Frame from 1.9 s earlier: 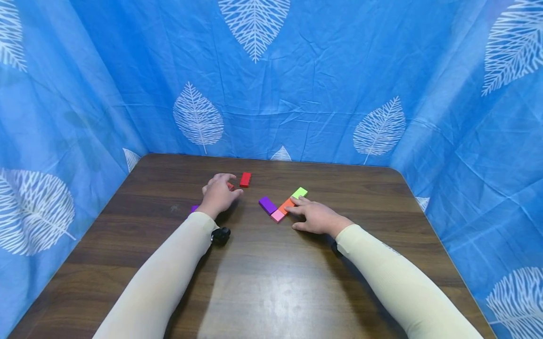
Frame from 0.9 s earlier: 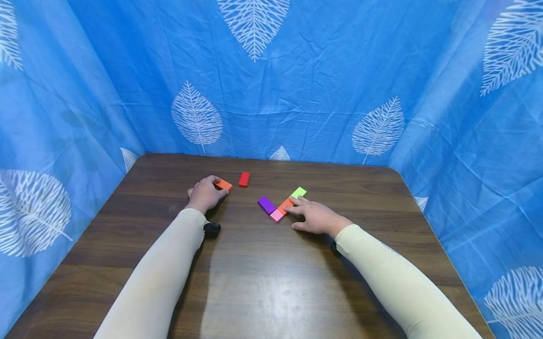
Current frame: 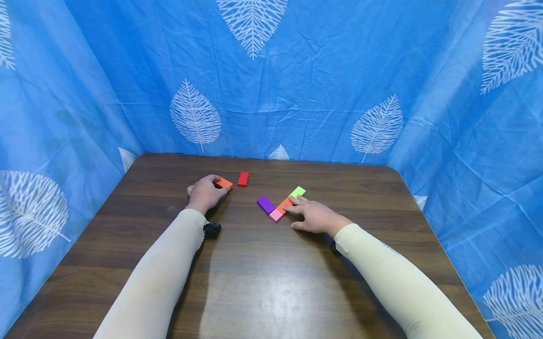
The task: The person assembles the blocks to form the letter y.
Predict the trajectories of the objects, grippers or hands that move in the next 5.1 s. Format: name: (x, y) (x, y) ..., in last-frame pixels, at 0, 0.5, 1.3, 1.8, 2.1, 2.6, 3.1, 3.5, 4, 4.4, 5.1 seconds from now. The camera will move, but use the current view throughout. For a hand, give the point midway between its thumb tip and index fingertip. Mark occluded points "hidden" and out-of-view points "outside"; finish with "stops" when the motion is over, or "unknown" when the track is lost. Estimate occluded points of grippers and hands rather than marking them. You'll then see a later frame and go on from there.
orange block: (224, 183) (237, 184) (248, 191) (251, 190) (252, 189) stops
left hand: (225, 184) (238, 185) (249, 191) (252, 190) (252, 189) (254, 189) stops

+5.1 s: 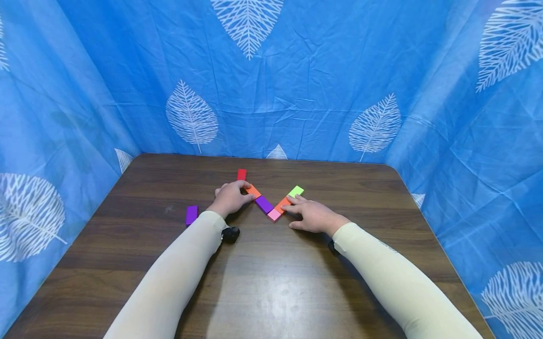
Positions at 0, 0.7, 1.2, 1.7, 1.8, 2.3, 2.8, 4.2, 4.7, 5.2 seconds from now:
left hand: (254, 191) (254, 192) (254, 192) (253, 191) (251, 190) (223, 192) (206, 203) unknown

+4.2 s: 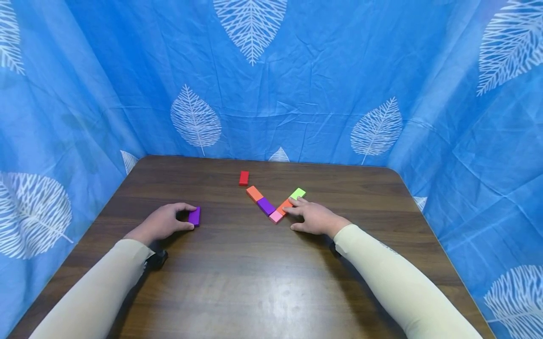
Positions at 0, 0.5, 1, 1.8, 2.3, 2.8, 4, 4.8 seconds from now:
purple block: hidden (195, 216) (194, 217) (194, 217) (196, 217) (204, 217) (236, 226) (254, 231)

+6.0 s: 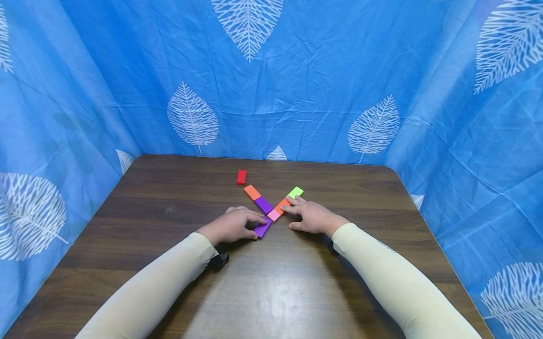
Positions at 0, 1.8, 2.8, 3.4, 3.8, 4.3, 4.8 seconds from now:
left hand: (265, 230) (266, 229) (266, 228) (265, 226) (253, 202) (241, 179) (242, 177)

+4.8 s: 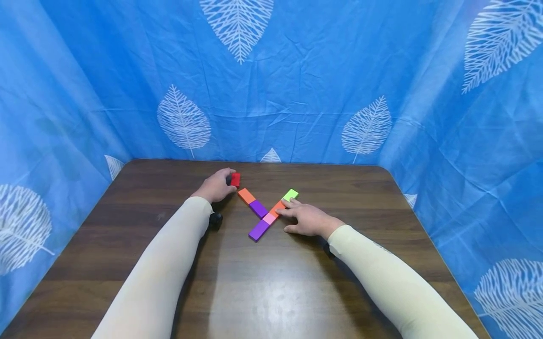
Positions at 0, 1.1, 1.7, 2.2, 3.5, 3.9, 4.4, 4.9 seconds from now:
red block: (235, 180) (234, 181) (233, 182) (229, 182) (225, 202) (230, 217) (233, 231) (236, 243)
left hand: (236, 180) (236, 182) (234, 183) (230, 182) (228, 205) (232, 220) (235, 233) (239, 245)

